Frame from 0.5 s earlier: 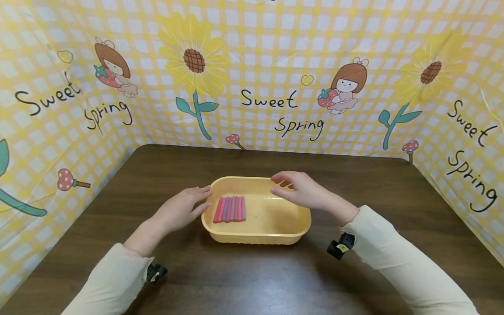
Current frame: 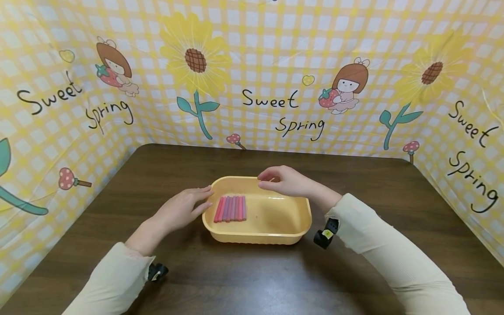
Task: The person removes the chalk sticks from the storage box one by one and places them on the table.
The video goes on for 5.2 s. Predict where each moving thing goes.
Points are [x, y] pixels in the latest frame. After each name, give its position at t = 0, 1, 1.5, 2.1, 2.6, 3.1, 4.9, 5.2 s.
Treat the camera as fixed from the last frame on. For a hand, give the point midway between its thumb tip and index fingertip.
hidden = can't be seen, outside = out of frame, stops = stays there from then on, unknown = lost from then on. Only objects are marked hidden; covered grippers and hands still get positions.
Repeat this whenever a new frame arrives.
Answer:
light purple chalk stick: [245, 208] [245, 208] [245, 208] [245, 208] [244, 208] [245, 208] [261, 194] [265, 195]
right hand: [251, 182] [240, 184] [239, 195] [238, 204] [237, 207] [238, 207] [252, 195] [256, 196]

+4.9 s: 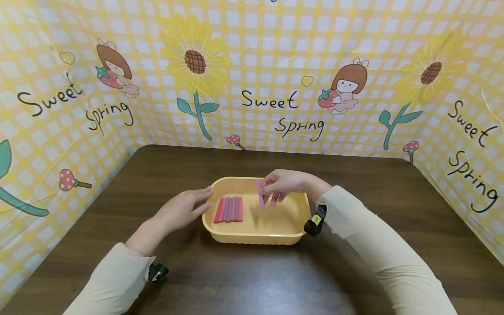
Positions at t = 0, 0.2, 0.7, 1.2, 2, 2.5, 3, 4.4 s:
light purple chalk stick: [261, 194] [265, 195] [275, 194] [285, 193] [304, 192] [317, 196] [322, 203] [320, 212]
right hand: [252, 195] [256, 196] [266, 195] [276, 194] [295, 193] [308, 197] [313, 204] [311, 211]

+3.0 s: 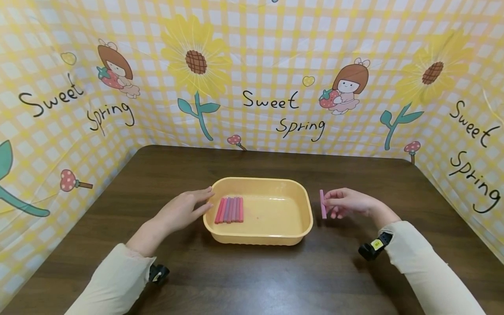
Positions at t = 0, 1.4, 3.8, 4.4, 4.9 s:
right hand: [314, 204] [312, 212] [259, 184] [246, 189] [240, 191]

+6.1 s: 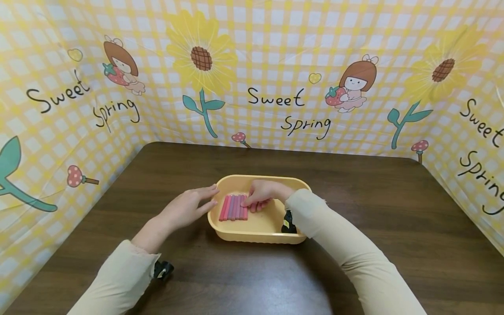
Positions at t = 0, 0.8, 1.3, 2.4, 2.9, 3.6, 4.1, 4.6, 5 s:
bright pink chalk stick: [246, 207] [247, 207] [252, 203] [271, 190] [280, 188] [295, 192] [309, 191] [324, 195] [332, 200]
right hand: [239, 207] [241, 206] [245, 201] [262, 189] [271, 189] [285, 192] [299, 191] [315, 195] [323, 200]

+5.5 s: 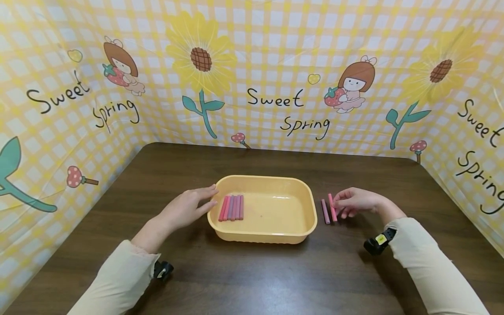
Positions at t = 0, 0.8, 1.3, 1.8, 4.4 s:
right hand: [323, 207] [322, 210] [323, 207] [316, 193] [236, 206]

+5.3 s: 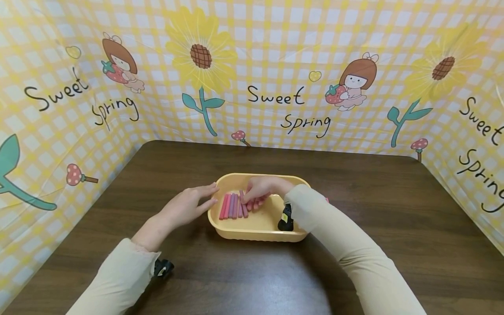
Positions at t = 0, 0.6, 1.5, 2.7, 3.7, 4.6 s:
mauve pink chalk stick: [244, 204] [250, 197] [270, 187] [330, 189] [334, 209] [334, 210]
right hand: [237, 204] [243, 195] [262, 188] [321, 191] [326, 208] [286, 184]

